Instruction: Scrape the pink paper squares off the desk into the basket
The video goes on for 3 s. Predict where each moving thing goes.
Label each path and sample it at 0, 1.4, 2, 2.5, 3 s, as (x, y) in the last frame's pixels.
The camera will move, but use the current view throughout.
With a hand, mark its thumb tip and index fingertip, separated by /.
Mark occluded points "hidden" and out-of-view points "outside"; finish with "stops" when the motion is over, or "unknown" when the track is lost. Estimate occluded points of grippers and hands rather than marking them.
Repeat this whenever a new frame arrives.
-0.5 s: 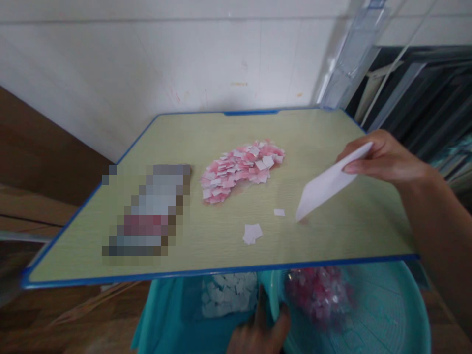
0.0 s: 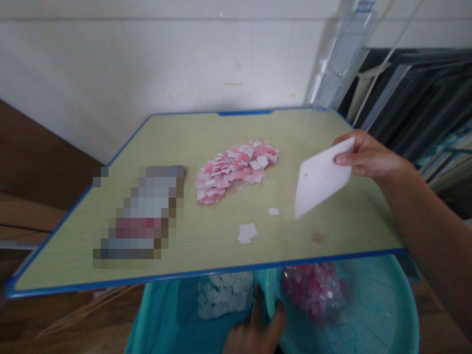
white plastic scraper: (323, 177) (356, 226) (311, 172) (260, 195) (255, 231)
small clump of white paper squares: (247, 233) (247, 233) (247, 233) (247, 233) (222, 269)
white paper square: (274, 211) (274, 211) (274, 211) (225, 230) hidden
right hand: (334, 166)/(332, 163) (360, 201)/(353, 195) (317, 164)/(321, 162) (273, 189)/(265, 186) (267, 217)/(263, 215)

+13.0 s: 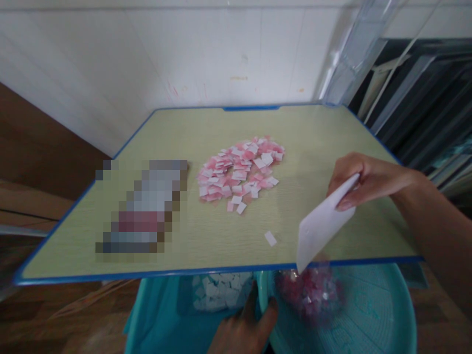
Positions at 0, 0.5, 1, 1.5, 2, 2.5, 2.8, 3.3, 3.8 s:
white plastic scraper: (326, 222) (332, 259) (313, 196) (320, 214) (303, 205) (265, 216) (266, 225) (285, 181) (287, 183)
white paper square: (271, 238) (271, 238) (271, 238) (271, 238) (262, 245) (222, 267) (227, 266) hidden hidden
left hand: outside/(275, 304) outside/(277, 304) outside/(275, 305) outside/(275, 307) (255, 340)/(275, 306) (258, 334)/(279, 309) (261, 333)/(280, 307) (258, 335)/(279, 308) (256, 331)/(280, 306)
right hand: (344, 214)/(334, 210) (361, 244)/(335, 240) (327, 191)/(329, 190) (333, 205)/(332, 205) (313, 202)/(314, 201) (273, 214)/(285, 216) (276, 224)/(281, 225) (302, 189)/(305, 179) (300, 184)/(297, 183)

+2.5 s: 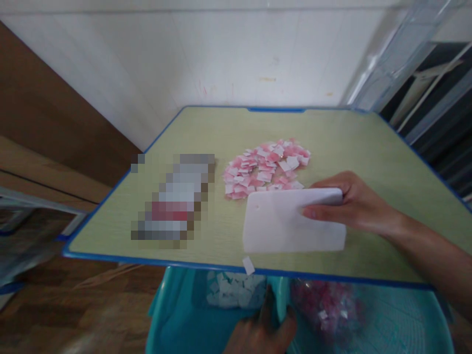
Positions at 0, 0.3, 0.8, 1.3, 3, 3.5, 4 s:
white plastic scraper: (294, 220) (294, 229) (317, 187) (319, 188) (356, 193) stops
white paper square: hidden hidden hidden hidden (299, 228) (298, 216) (300, 200)
right hand: (304, 219)/(314, 223) (307, 229)/(310, 231) (336, 197)/(340, 187) (335, 192)/(330, 190) (370, 194)/(369, 197) (381, 194)/(363, 188) (377, 197)/(369, 184)

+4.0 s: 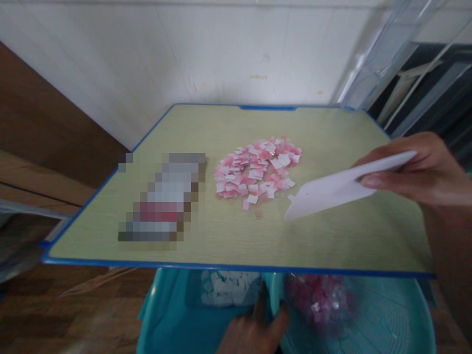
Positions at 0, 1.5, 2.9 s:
white plastic scraper: (343, 188) (329, 208) (350, 233)
left hand: (261, 336)/(285, 308) (271, 353)/(285, 305) outside/(283, 306)
right hand: (364, 192)/(355, 180) (343, 205)/(344, 200) (361, 223)/(363, 219)

